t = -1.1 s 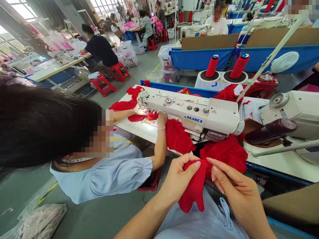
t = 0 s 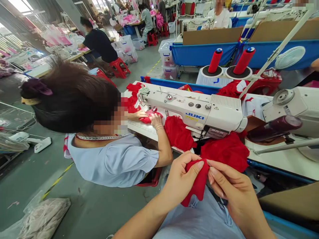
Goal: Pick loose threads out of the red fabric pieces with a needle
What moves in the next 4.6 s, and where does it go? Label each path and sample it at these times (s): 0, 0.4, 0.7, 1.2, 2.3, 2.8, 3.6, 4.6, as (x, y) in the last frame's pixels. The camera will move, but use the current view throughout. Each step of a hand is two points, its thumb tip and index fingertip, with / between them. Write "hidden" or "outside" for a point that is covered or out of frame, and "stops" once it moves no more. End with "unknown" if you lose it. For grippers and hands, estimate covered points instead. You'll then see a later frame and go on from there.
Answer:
small red fabric piece: (198, 182) (199, 174) (198, 179) (204, 169) (198, 177) (198, 176) (198, 175) (197, 182)
thin metal needle: (208, 164) (207, 162) (207, 161) (220, 158) (205, 160) stops
right hand: (211, 170)/(206, 162) (209, 169)/(204, 162) (211, 168)/(203, 159) (212, 163)/(210, 170) (221, 175)/(206, 161) (220, 175)/(206, 162) (217, 174)/(203, 161) (209, 168)/(203, 162)

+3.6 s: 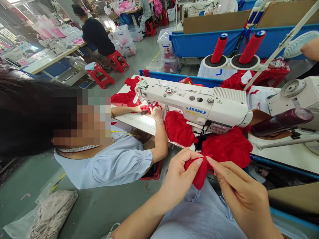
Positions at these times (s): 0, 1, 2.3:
small red fabric piece: (199, 173) (199, 180) (201, 174)
right hand: (219, 172)/(205, 158) (211, 166)/(205, 159) (214, 170)/(203, 158)

